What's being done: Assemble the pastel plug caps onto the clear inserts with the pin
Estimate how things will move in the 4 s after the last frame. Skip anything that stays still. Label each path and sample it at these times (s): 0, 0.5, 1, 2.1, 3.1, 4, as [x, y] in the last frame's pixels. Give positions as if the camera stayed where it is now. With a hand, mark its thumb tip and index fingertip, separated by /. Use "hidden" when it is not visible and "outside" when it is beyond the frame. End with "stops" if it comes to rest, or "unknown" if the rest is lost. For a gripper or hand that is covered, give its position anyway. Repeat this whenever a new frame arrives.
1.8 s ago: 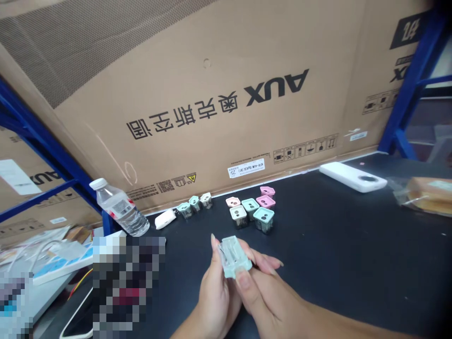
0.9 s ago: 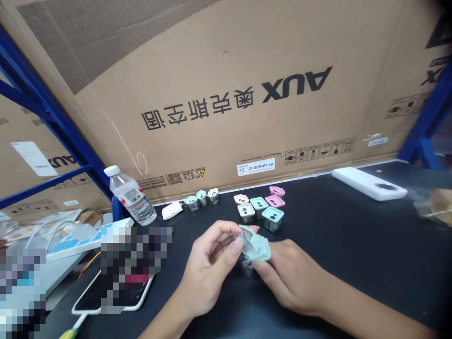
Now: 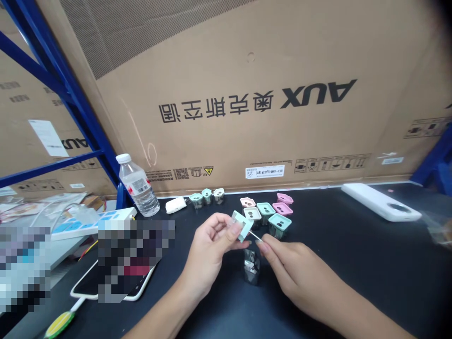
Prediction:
mint green sharpener cap: [242, 225] [235, 216] [262, 246] [266, 247] [256, 257] [255, 250]
red-handled screwdriver: [257, 237] [271, 229] [263, 235] [274, 251] [258, 241] [264, 233]
left hand: [242, 223]/[236, 229] [235, 217]/[234, 217] [260, 239]/[257, 237] [257, 241]/[258, 250] [246, 248]/[236, 260] [243, 237]/[235, 255]
right hand: [262, 245]/[271, 265] [268, 241]/[276, 256] [253, 271]/[250, 225] [258, 263]/[252, 236] [246, 250]/[249, 260] [254, 237]/[260, 263]

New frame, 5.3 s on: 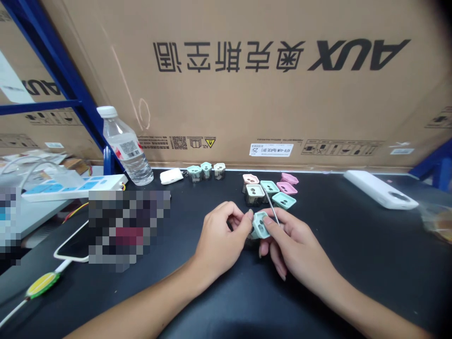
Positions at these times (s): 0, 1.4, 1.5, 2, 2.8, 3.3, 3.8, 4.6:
mint green sharpener cap: [261, 225] [256, 232] [255, 232] [252, 233] [255, 196] stops
clear smoky sharpener container: [254, 239] [251, 243] [250, 243] [252, 227] [254, 204] stops
red-handled screwdriver: [273, 211] [266, 221] [264, 219] [265, 224] [295, 203] [292, 197] [253, 254] [258, 244]
cream white sharpener cap: [220, 166] [220, 166] [220, 166] [220, 166] [220, 166] [223, 175] [247, 233] [230, 225]
clear smoky sharpener container: [220, 174] [220, 174] [220, 174] [220, 174] [220, 174] [234, 201] [257, 242] [251, 231]
left hand: [253, 213]/[243, 229] [244, 202]/[242, 219] [244, 201]/[244, 218] [261, 259]/[256, 235] [240, 198]/[217, 188] [230, 185]/[226, 174] [267, 249]/[251, 226] [238, 234]/[231, 215]
right hand: [260, 214]/[253, 217] [258, 223]/[254, 225] [258, 221]/[255, 220] [260, 227]/[272, 235] [283, 198]/[281, 207] [291, 201]/[276, 201] [248, 258]/[240, 220] [251, 244]/[242, 216]

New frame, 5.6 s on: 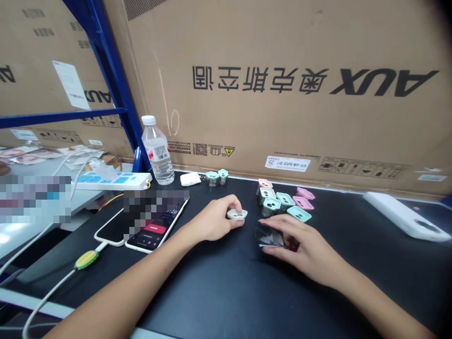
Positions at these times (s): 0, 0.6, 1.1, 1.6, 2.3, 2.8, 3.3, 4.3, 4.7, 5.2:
red-handled screwdriver: [276, 246] [278, 234] [277, 228] [279, 230] [284, 231] [283, 233] [282, 231] [280, 234] [279, 235] [282, 232]
cream white sharpener cap: [237, 216] [244, 207] [250, 212] [255, 211] [258, 217] stops
clear smoky sharpener container: [270, 238] [261, 239] stops
left hand: [244, 223]/[238, 215] [252, 221]/[250, 205] [256, 229]/[256, 208] [255, 229]/[259, 208] [260, 236]/[263, 214] [259, 235]/[264, 213] [258, 237]/[264, 215] [259, 236]/[264, 215] stops
right hand: [268, 248]/[260, 226] [275, 238]/[267, 227] [283, 231]/[272, 233] [285, 228]/[280, 244] [291, 237]/[284, 234] [286, 237]/[289, 240] [287, 237]/[284, 236] [288, 239]/[277, 238] [286, 236]/[283, 251] [289, 235]/[290, 237]

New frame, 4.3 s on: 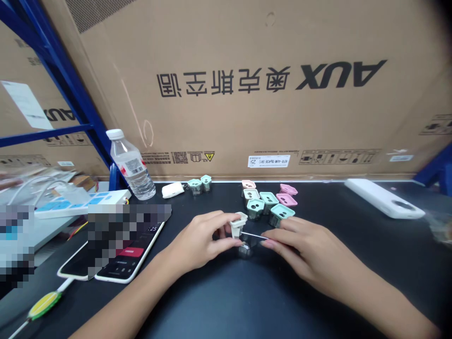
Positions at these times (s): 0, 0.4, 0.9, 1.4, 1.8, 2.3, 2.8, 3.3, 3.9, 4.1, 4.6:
red-handled screwdriver: [263, 237] [261, 239] [263, 235] [262, 234] [261, 234] [261, 236] [262, 238] [265, 238] [267, 235] [263, 227] [260, 229]
left hand: [240, 244]/[244, 219] [239, 243]/[246, 219] [242, 240]/[248, 219] [241, 239]/[248, 218] [240, 240]/[246, 218] [239, 239]/[246, 217] [242, 238]/[248, 218] [235, 224]/[244, 214] [235, 217]/[241, 218] [235, 215]/[241, 223] [242, 212]/[240, 210]
right hand: [270, 242]/[261, 242] [267, 240]/[266, 257] [269, 238]/[273, 239] [272, 236]/[274, 240] [271, 235]/[275, 240] [266, 241]/[273, 246] [266, 241]/[265, 236] [272, 241]/[271, 242] [275, 241]/[268, 238] [276, 234]/[263, 230] [266, 239]/[249, 228]

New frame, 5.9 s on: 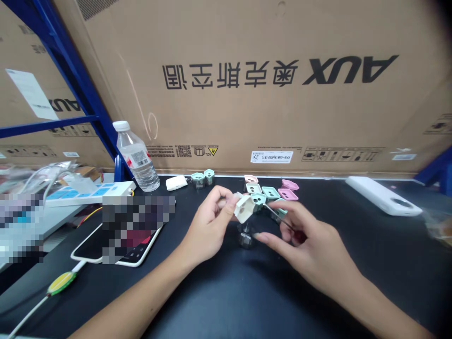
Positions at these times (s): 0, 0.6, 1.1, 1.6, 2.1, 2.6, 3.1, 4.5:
red-handled screwdriver: [277, 214] [283, 228] [271, 230] [272, 228] [275, 231] [277, 234] [277, 232] [263, 220]
cream white sharpener cap: [244, 208] [265, 223] [255, 230] [258, 233] [258, 231] [257, 230] [258, 226] [254, 212]
clear smoky sharpener container: [246, 235] [246, 235] [246, 235] [246, 235] [246, 235] [251, 238] [252, 236] [251, 224]
left hand: [242, 202]/[238, 209] [239, 202]/[234, 207] [243, 219]/[242, 229] [250, 224]/[239, 236] [253, 222]/[240, 241] [252, 221]/[242, 242] [251, 217]/[244, 243] [212, 185]/[210, 172]
right hand: [260, 236]/[267, 213] [266, 235]/[262, 207] [256, 244]/[248, 217] [253, 251]/[257, 222] [255, 250]/[256, 221] [256, 246]/[254, 216] [257, 237]/[254, 214] [258, 222]/[258, 225]

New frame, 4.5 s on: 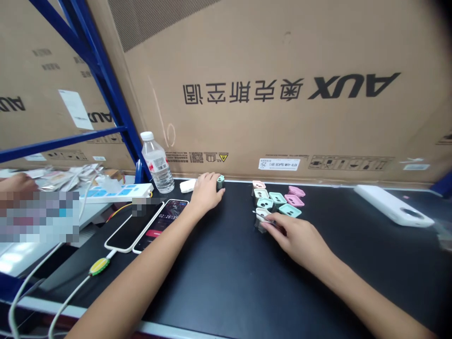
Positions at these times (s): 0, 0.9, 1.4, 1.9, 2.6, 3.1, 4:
red-handled screwdriver: [270, 222] [271, 238] [272, 235] [270, 237] [265, 232] [265, 234] [275, 235]
mint green sharpener cap: [220, 179] [252, 240] [249, 232] [237, 213] [246, 217] [248, 218] [253, 217]
clear smoky sharpener container: [220, 186] [267, 246] [266, 239] [255, 242] stops
left hand: [223, 188]/[221, 177] [264, 261]/[250, 230] [261, 253]/[248, 226] [248, 218]/[249, 208] [253, 230]/[254, 217] [255, 236]/[252, 216] [259, 237]/[260, 208]
right hand: [266, 224]/[266, 227] [259, 269]/[252, 230] [258, 256]/[260, 236] [259, 251]/[256, 236] [268, 236]/[261, 239] [268, 237]/[263, 243] [277, 233]/[267, 243]

